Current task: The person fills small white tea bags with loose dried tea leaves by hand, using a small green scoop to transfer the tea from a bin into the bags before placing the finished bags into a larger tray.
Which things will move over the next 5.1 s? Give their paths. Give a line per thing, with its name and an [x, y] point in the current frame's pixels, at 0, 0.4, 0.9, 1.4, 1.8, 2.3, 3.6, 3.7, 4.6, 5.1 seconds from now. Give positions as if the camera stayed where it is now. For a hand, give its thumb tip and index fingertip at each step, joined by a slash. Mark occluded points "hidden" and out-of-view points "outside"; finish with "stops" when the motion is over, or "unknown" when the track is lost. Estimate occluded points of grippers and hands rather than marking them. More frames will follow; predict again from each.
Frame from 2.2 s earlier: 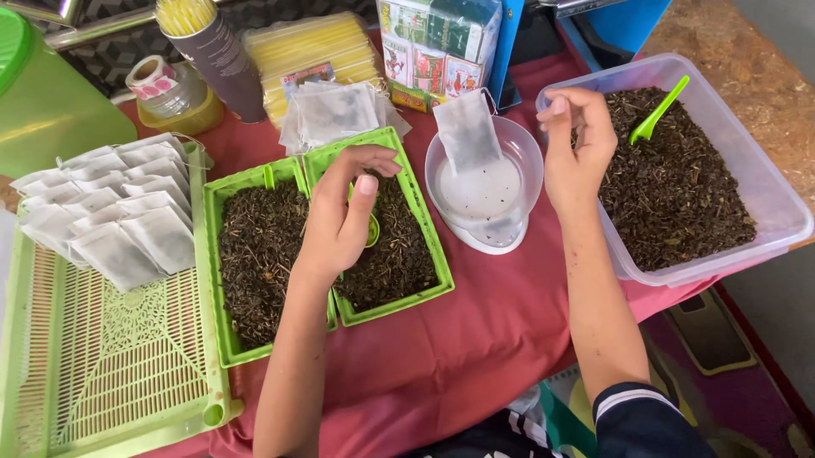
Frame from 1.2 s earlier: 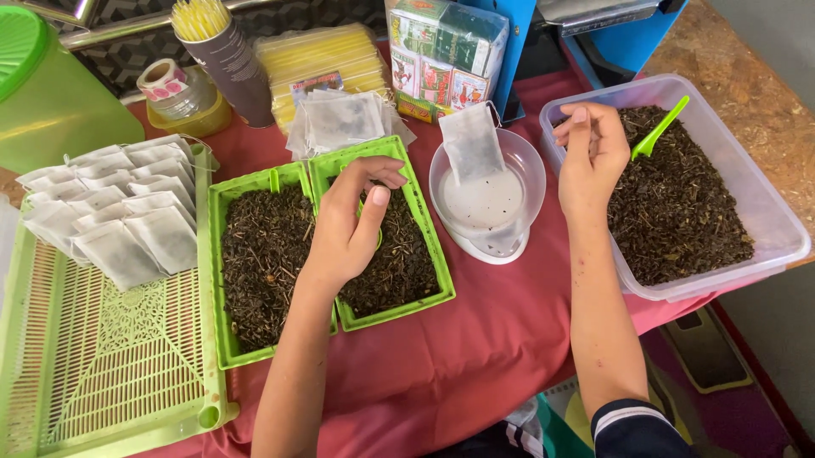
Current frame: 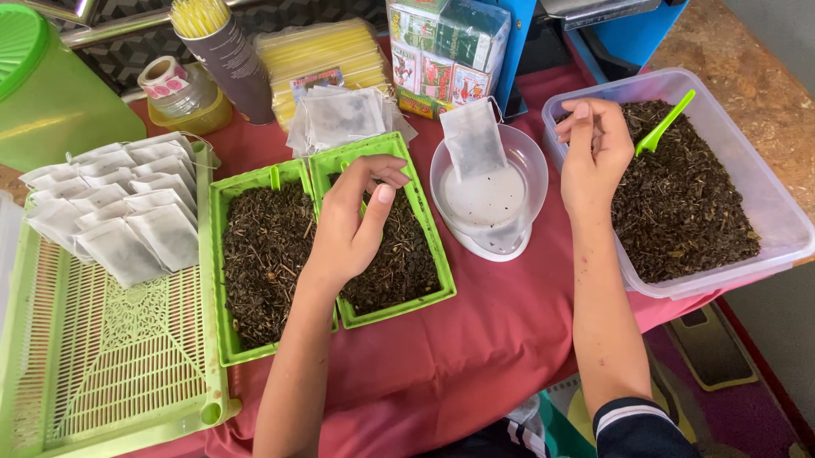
filled white tea bag: [474, 140] [474, 140] [478, 144] [443, 104] [320, 134] [343, 131] [341, 141] [342, 142] [344, 147] [346, 152]
left hand: [384, 183]/[403, 166] [428, 141]/[427, 146] [451, 124]/[447, 118] [425, 133]/[418, 120] [336, 154]/[346, 141] [341, 160]/[346, 162] [323, 157]/[337, 168] [322, 157]/[338, 168] [330, 161]/[340, 168] [341, 166]/[343, 171]
right hand: [587, 105]/[565, 107] [517, 115]/[512, 113] [490, 119]/[491, 112] [479, 67]/[484, 85] [349, 162]/[353, 144] [382, 152]/[367, 160] [393, 147]/[375, 160] [392, 148]/[375, 161] stops

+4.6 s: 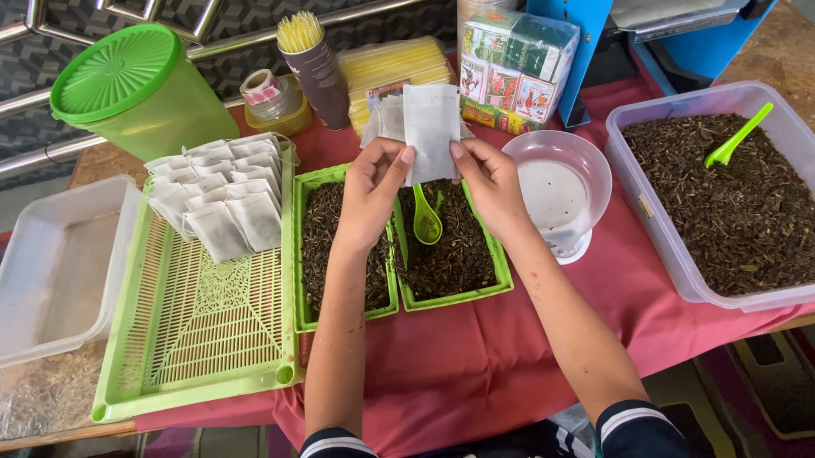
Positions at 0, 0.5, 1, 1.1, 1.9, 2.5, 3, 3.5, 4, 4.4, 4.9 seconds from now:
filled white tea bag: [432, 131] [433, 135] [427, 134] [429, 134] [407, 120] [405, 115] [419, 155] [418, 124] [428, 147] [420, 145] [421, 141]
left hand: [406, 152]/[413, 159] [415, 156]/[416, 161] [404, 153]/[414, 160] [400, 149]/[410, 156] [396, 147]/[394, 143] [402, 151]/[394, 140] [390, 163]/[392, 149] [401, 151]/[404, 147] [422, 162]/[417, 158] [416, 156]/[416, 153] [422, 172]/[412, 155]
right hand: [458, 146]/[447, 153] [454, 147]/[443, 155] [450, 151]/[444, 151] [443, 156]/[437, 151] [446, 156]/[448, 157] [433, 172]/[428, 145] [431, 176]/[433, 151] [439, 162]/[447, 133] [426, 174]/[439, 150] [438, 168]/[439, 163] [442, 160]/[438, 152]

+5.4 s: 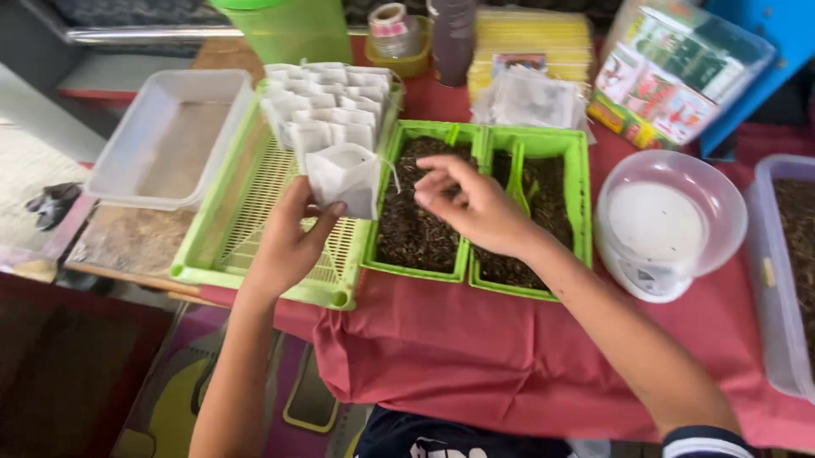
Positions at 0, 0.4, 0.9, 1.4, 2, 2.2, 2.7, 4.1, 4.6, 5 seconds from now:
filled white tea bag: [344, 181] [352, 163] stops
white tea bag: [535, 99] [535, 99] [535, 99] [535, 99] [535, 94] [545, 81] [563, 105] [545, 127] stops
left hand: [338, 206]/[328, 195] [347, 182]/[337, 171] [342, 174]/[318, 155] [445, 124]/[445, 119] [512, 94]/[511, 98] [515, 59]/[513, 59] [545, 128]/[546, 124] [529, 144]/[530, 134] [513, 148]/[517, 138] [517, 146]/[526, 137]
right hand: [424, 198]/[417, 165] [373, 193]/[374, 172] [385, 164]/[381, 141] [554, 109]/[557, 89] [539, 134]/[548, 102] [553, 80]/[578, 95] [580, 110]/[587, 125] [542, 147]/[530, 140] [554, 153]/[558, 146] [560, 150]/[557, 149]

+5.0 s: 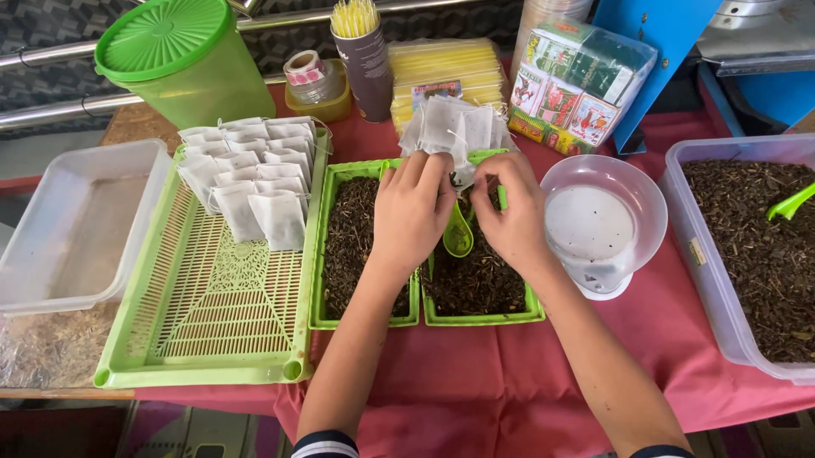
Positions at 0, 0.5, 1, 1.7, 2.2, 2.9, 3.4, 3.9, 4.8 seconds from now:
white tea bag: [460, 165] [445, 163] [457, 165] [457, 177] [455, 169] [456, 179] [454, 184] [450, 178] [435, 154]
left hand: [440, 178]/[446, 170] [427, 176]/[433, 167] [444, 174]/[450, 139] [444, 186]/[442, 178] [434, 164]/[447, 149] [434, 184]/[463, 159] [431, 178]/[439, 180] [442, 180]/[451, 172] [425, 164]/[422, 165]
right hand: [482, 176]/[478, 177] [469, 189]/[464, 183] [468, 183]/[468, 176] [473, 186]/[471, 178] [470, 181]/[475, 174] [471, 185]/[466, 178] [473, 191]/[473, 180] [467, 189]/[465, 176] [478, 178]/[470, 160]

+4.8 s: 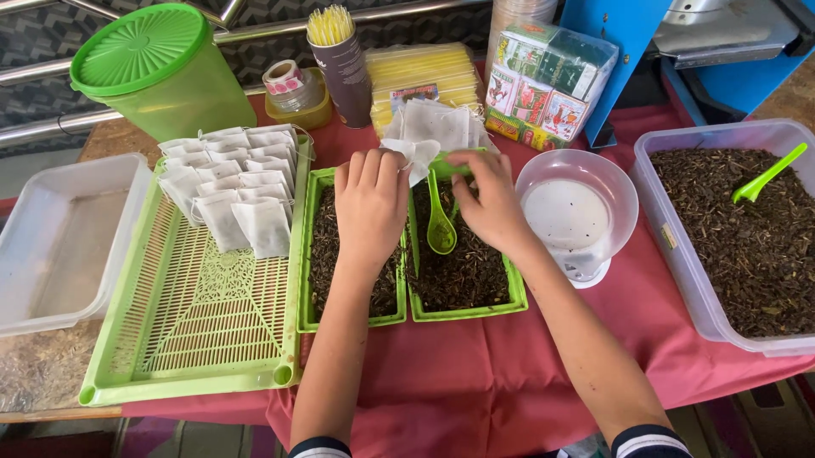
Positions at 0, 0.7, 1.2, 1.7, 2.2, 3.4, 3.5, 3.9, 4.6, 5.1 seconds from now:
white tea bag: [413, 158] [418, 159] [419, 158] [418, 158] [418, 158] [411, 157] [412, 157] [409, 171] [421, 183] [419, 181]
small green scoop: [438, 218] [433, 225] [436, 178] [440, 173] [443, 218] [426, 252] [427, 236] [443, 217] [444, 181] [443, 215]
left hand: [403, 168]/[401, 169] [396, 169]/[404, 162] [397, 167]/[404, 161] [397, 169]/[403, 164] [398, 167]/[402, 166] [389, 166]/[392, 169] [389, 165]/[392, 169] [395, 171]/[404, 161] [408, 184]/[420, 178] [405, 186]/[418, 177]
right hand: [457, 179]/[448, 162] [425, 214]/[420, 206] [428, 199]/[431, 162] [432, 199]/[440, 169] [436, 189]/[456, 198] [408, 232]/[423, 233] [413, 224]/[429, 222] [430, 199]/[442, 197] [441, 184]/[432, 169] [435, 197]/[445, 215]

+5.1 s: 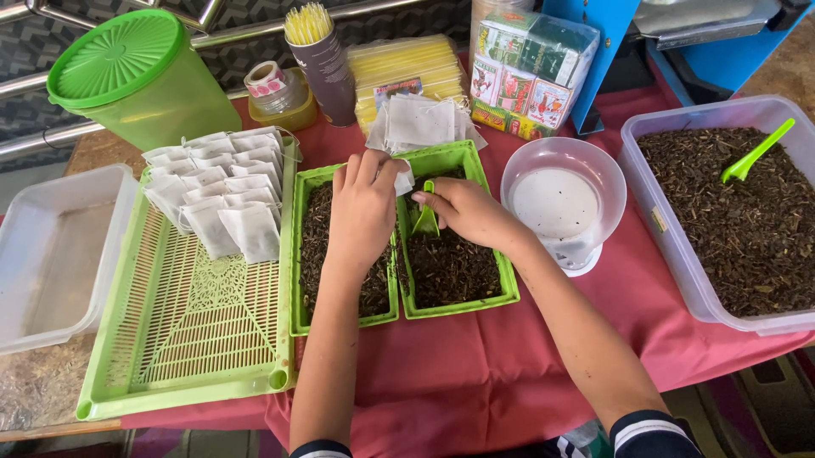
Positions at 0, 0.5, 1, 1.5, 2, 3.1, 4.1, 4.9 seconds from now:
white tea bag: [402, 178] [379, 193] [379, 189] [381, 207] [379, 209] [387, 206] [393, 204] [394, 207]
small green scoop: [427, 211] [428, 223] [429, 207] [440, 192] [448, 174] [441, 176] [430, 178] [423, 185]
left hand: [389, 183]/[401, 174] [367, 189]/[377, 185] [367, 187]/[376, 181] [379, 191]/[386, 186] [384, 198]/[390, 193] [401, 201]/[405, 178] [404, 221]/[409, 181] [403, 207]/[397, 172]
right hand: [420, 193]/[432, 210] [421, 206]/[424, 229] [428, 178]/[433, 208] [446, 156]/[440, 187] [464, 145]/[452, 170] [461, 151]/[451, 162] [428, 168]/[425, 170] [417, 187]/[415, 180]

